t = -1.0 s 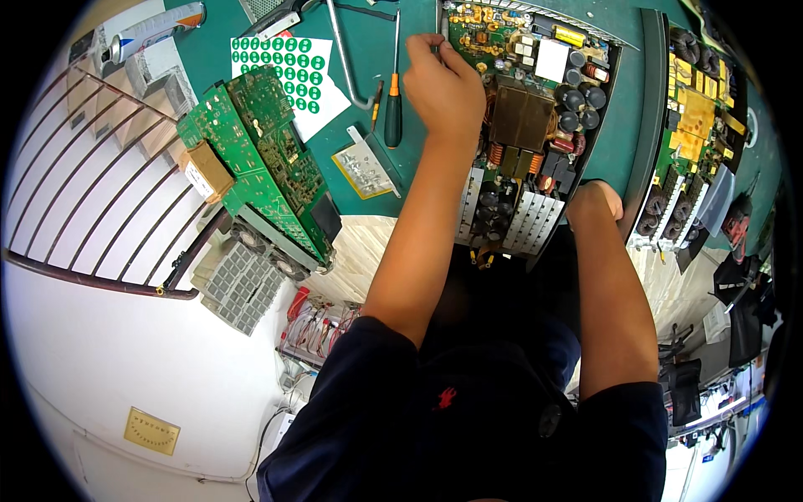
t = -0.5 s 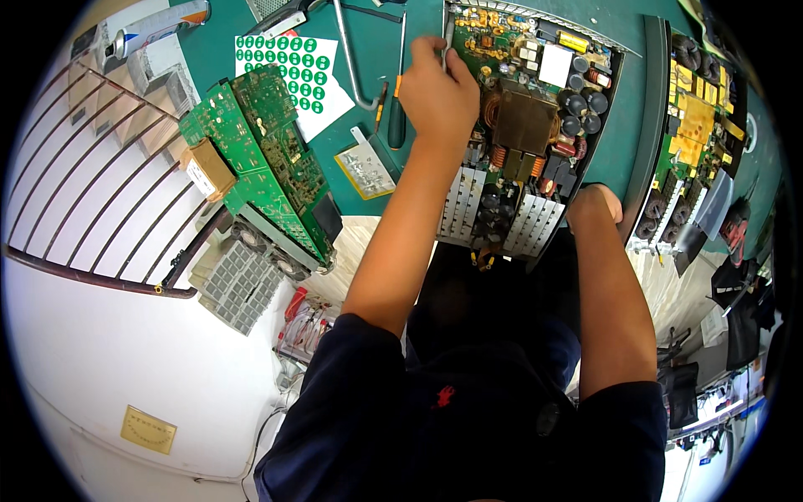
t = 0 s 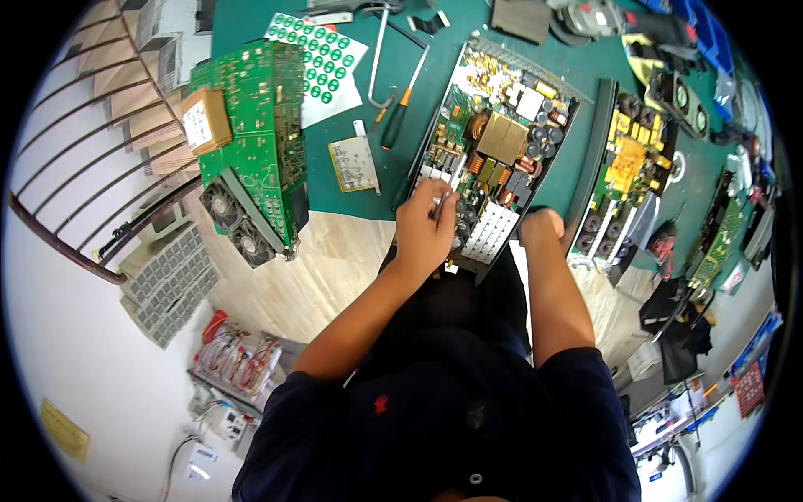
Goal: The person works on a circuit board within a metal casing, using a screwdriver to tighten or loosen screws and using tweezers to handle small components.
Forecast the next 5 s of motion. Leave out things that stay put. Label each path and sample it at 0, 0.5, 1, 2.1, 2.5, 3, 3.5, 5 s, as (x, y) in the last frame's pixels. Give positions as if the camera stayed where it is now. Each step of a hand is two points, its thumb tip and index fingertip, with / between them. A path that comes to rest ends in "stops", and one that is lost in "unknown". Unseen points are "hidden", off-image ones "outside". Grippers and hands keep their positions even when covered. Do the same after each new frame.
metal tweezers: (450, 183) (508, 251) (529, 242) (507, 68) (501, 82) (490, 69) stops
left hand: (450, 196)/(446, 188) (481, 278)/(497, 268) (348, 211)/(373, 208) (341, 214)/(349, 210) (337, 218)/(347, 214) (338, 222)/(346, 221) (338, 217)/(347, 213) (338, 214)/(339, 216)
right hand: (555, 236)/(545, 232) (523, 253)/(507, 240) (523, 247)/(515, 233) (501, 72)/(502, 62) (500, 85)/(489, 73) (492, 71)/(486, 61) (491, 74)/(484, 63) (500, 77)/(488, 66)

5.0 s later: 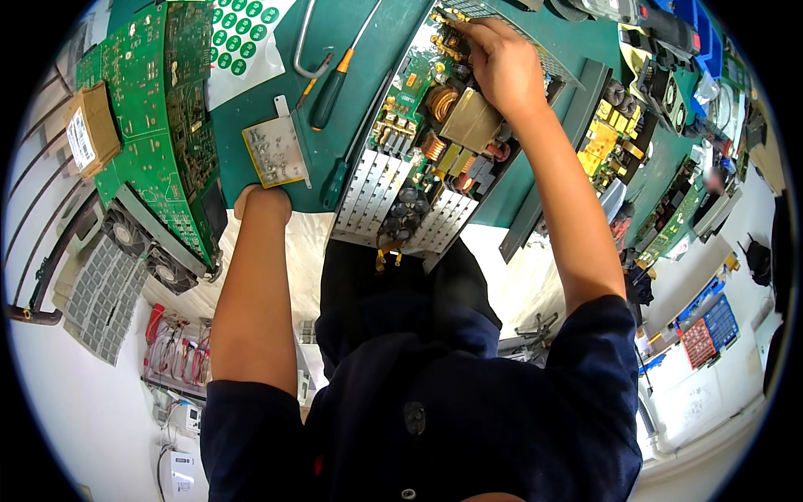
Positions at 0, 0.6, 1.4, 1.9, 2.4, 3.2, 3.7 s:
metal tweezers: (459, 25) (455, 18) (469, 25) (473, 25) (477, 25) hidden hidden
left hand: (259, 200)/(261, 200) (258, 200)/(260, 200) (260, 205)/(265, 203) (261, 201)/(269, 198) (261, 205)/(268, 203) (261, 199)/(267, 196) (261, 217)/(268, 218)
right hand: (475, 41)/(461, 26) (470, 33)/(470, 28) (477, 36)/(484, 39) (481, 39)/(480, 37) (485, 40)/(481, 37) (461, 27)/(463, 31) (462, 31)/(462, 28)

